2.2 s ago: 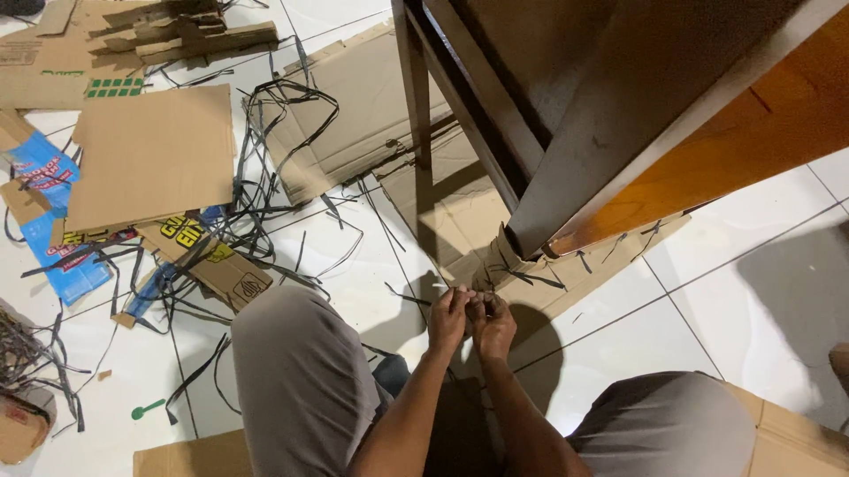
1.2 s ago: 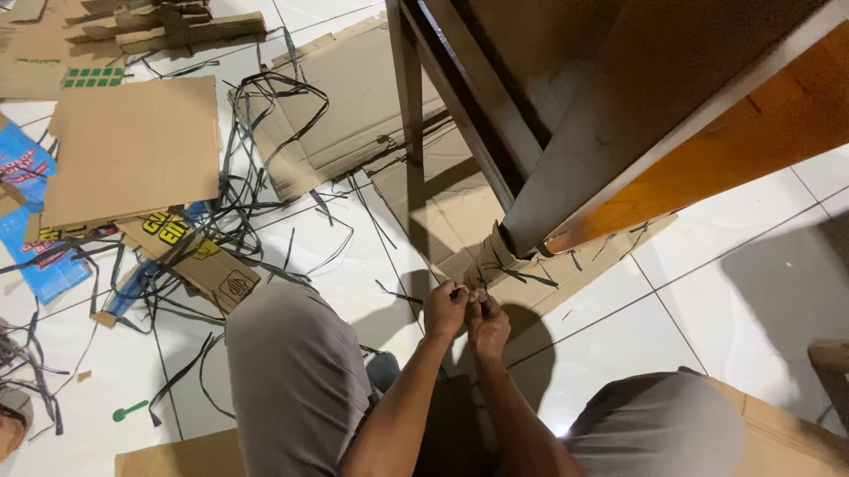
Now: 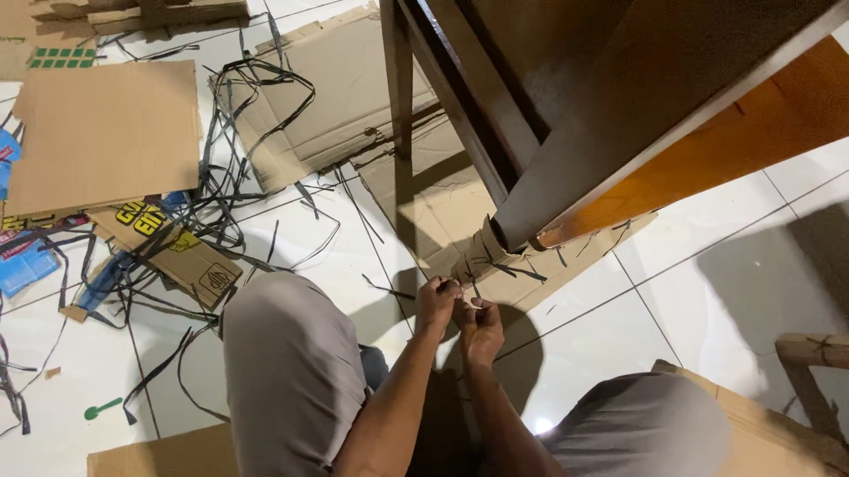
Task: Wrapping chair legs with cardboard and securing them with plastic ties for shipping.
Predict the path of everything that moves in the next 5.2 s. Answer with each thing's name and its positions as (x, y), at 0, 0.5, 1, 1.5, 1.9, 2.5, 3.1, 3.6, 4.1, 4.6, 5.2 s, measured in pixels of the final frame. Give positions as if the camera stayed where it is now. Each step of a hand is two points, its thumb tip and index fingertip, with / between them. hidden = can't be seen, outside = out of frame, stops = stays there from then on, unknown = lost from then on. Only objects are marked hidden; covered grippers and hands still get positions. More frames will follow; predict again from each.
brown wooden chair: (593, 109) (593, 109) (593, 109) (593, 109) (593, 109) (593, 109) (593, 109) (593, 109) (593, 109) (593, 109) (612, 75)
black plastic tie: (463, 297) (461, 298) (459, 299) (459, 300) (457, 302) (455, 301) (461, 307) (455, 304) (456, 294) (487, 274) (487, 274)
left hand: (457, 286)/(459, 284) (459, 286)/(460, 286) (459, 293)/(456, 279) (461, 293)/(457, 281) (463, 290)/(452, 281) (458, 288)/(450, 280) (467, 293)/(463, 298) (457, 292)/(455, 289) (455, 284)/(450, 276) (470, 209)/(469, 203) (530, 182)/(508, 166)
right hand: (468, 307)/(470, 300) (465, 306)/(465, 301) (463, 308)/(460, 311) (461, 309)/(460, 315) (463, 311)/(459, 317) (459, 315)/(458, 314) (462, 317)/(463, 319) (454, 326)/(455, 316) (462, 317)/(468, 319) (610, 241)/(603, 247) (750, 164)/(681, 163)

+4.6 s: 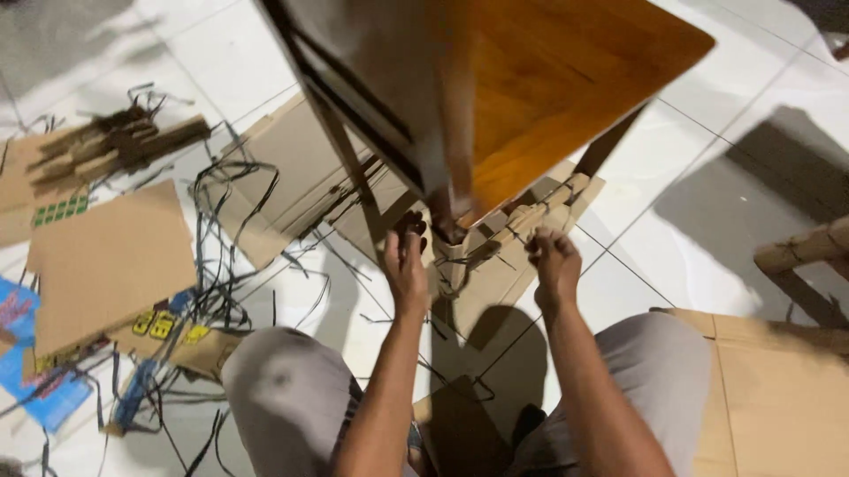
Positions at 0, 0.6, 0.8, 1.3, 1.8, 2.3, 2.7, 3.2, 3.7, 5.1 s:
brown wooden chair: (484, 106) (486, 94) (487, 102) (478, 99) (439, 96) (446, 90) (443, 89) (477, 71) (524, 58) (535, 60)
left hand: (408, 239)/(408, 234) (432, 204)/(419, 195) (500, 224)/(447, 189) (489, 228)/(448, 210) (387, 206)/(336, 172) (387, 181)/(355, 163) (363, 146)/(342, 136) (429, 169)/(412, 152) (500, 226)/(498, 157) (352, 116)/(364, 108)
right hand: (539, 228)/(535, 236) (614, 131)/(571, 145) (607, 132)/(573, 150) (596, 146)/(566, 160) (535, 179)/(506, 170) (577, 172)/(578, 167) (535, 185)/(572, 168) (584, 145)/(605, 113) (558, 211)/(567, 204) (509, 204)/(542, 203)

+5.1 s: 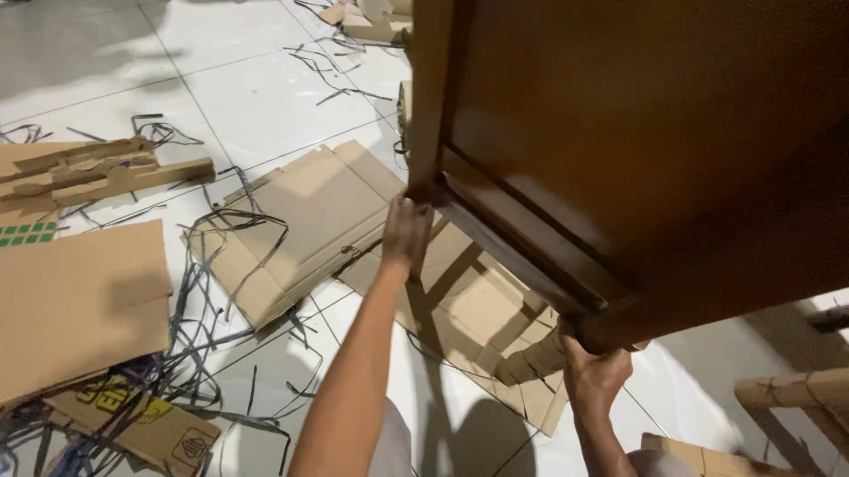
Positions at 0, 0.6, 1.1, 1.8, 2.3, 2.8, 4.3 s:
brown wooden chair: (597, 186) (592, 202) (568, 185) (585, 197) (590, 220) (605, 225) (606, 240)
left hand: (408, 200)/(416, 190) (407, 201)/(422, 205) (414, 226)/(420, 221) (498, 313)/(487, 308) (576, 350)/(562, 339) (603, 367)/(574, 350) (414, 317)/(394, 297)
right hand: (561, 328)/(591, 332) (556, 347)/(579, 344) (605, 335)/(627, 324) (687, 286)/(721, 292) (748, 290)/(754, 289) (643, 347)/(632, 334) (565, 347)/(585, 338)

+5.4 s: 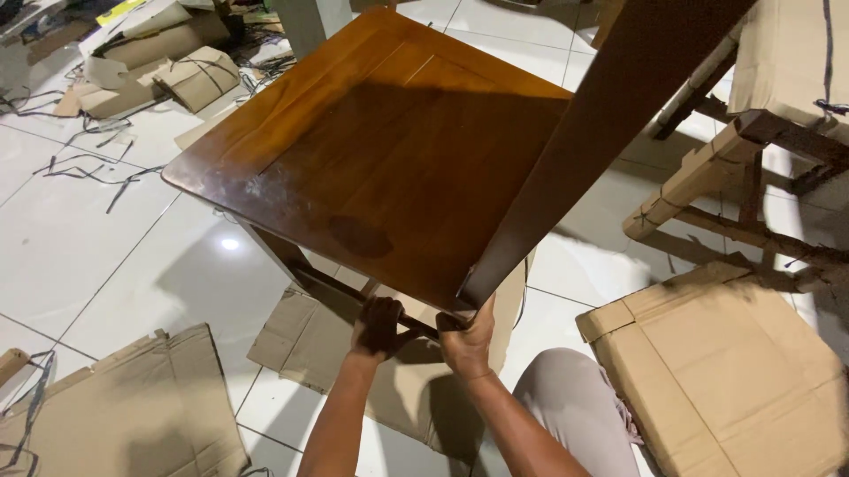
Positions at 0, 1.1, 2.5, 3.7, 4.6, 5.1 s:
brown wooden chair: (418, 179) (404, 165) (388, 188) stops
black plastic tie: (537, 390) (537, 390) (537, 390) (668, 198) outside outside
left hand: (422, 333)/(400, 318) (435, 318)/(424, 304) (507, 378)/(500, 347) (508, 372)/(503, 354) (485, 359)/(486, 353) (439, 360)/(439, 360)
right hand: (445, 319)/(463, 279) (478, 293)/(479, 276) (518, 348)/(523, 328) (539, 311)/(529, 309) (495, 389)/(493, 400) (472, 395)/(462, 400)

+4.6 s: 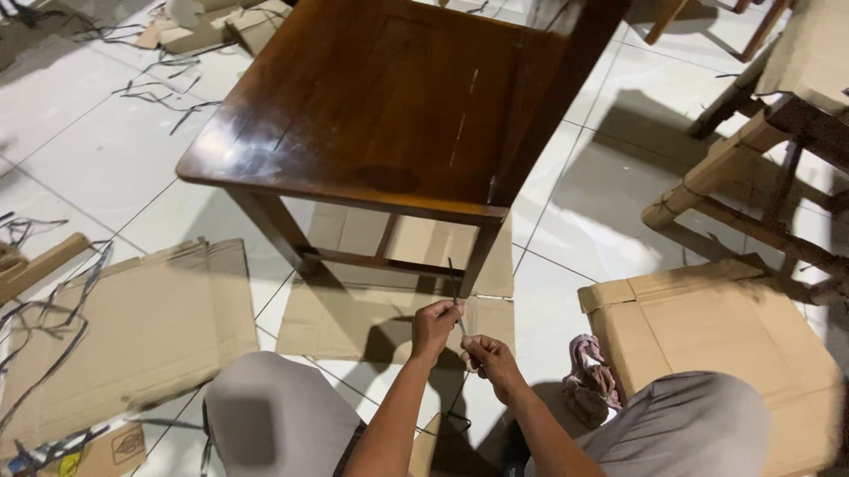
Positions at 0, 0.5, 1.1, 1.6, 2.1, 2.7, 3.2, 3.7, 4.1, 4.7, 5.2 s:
black plastic tie: (460, 325) (417, 331) (359, 347) (311, 372) (303, 366) (352, 349) (388, 332) (383, 338) (376, 343) (391, 346) (394, 339)
left hand: (459, 310)/(463, 306) (415, 304)/(417, 305) (362, 335)/(362, 332) (315, 364)/(317, 360) (306, 357)/(308, 353) (360, 332)/(356, 342) (387, 313)/(387, 318) (383, 313)/(385, 316) (369, 310)/(368, 309) (398, 333)/(400, 328) (399, 338)/(402, 334)
right hand: (467, 340)/(464, 350) (445, 344)/(436, 348) (366, 349)/(368, 350) (325, 367)/(327, 381) (326, 358)/(327, 375) (362, 355)/(364, 356) (409, 335)/(399, 339) (395, 353)/(396, 347) (389, 361)/(391, 361) (400, 332)/(402, 331) (403, 336)/(403, 333)

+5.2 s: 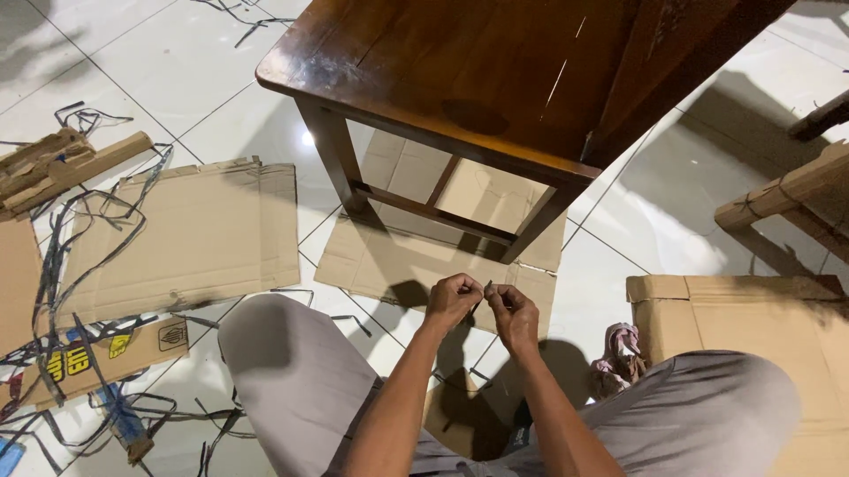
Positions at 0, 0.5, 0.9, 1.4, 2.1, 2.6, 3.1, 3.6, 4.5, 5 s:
black plastic tie: (483, 294) (484, 294) (485, 292) (487, 289) (387, 268) (456, 290) (464, 291) (417, 285) (371, 345) (342, 353)
left hand: (480, 295)/(482, 292) (483, 296)/(483, 293) (480, 298)/(482, 295) (468, 276)/(468, 275) (388, 263)/(388, 262) (449, 276)/(450, 270) (453, 276)/(456, 280) (385, 279)/(387, 280) (344, 349)/(343, 343) (307, 343)/(307, 333)
right hand: (488, 293)/(487, 291) (489, 294)/(488, 294) (489, 294)/(488, 295) (505, 294)/(504, 292) (571, 291)/(572, 293) (513, 290)/(512, 276) (472, 297)/(473, 301) (447, 285)/(452, 297) (391, 344)/(392, 354) (360, 365)/(360, 357)

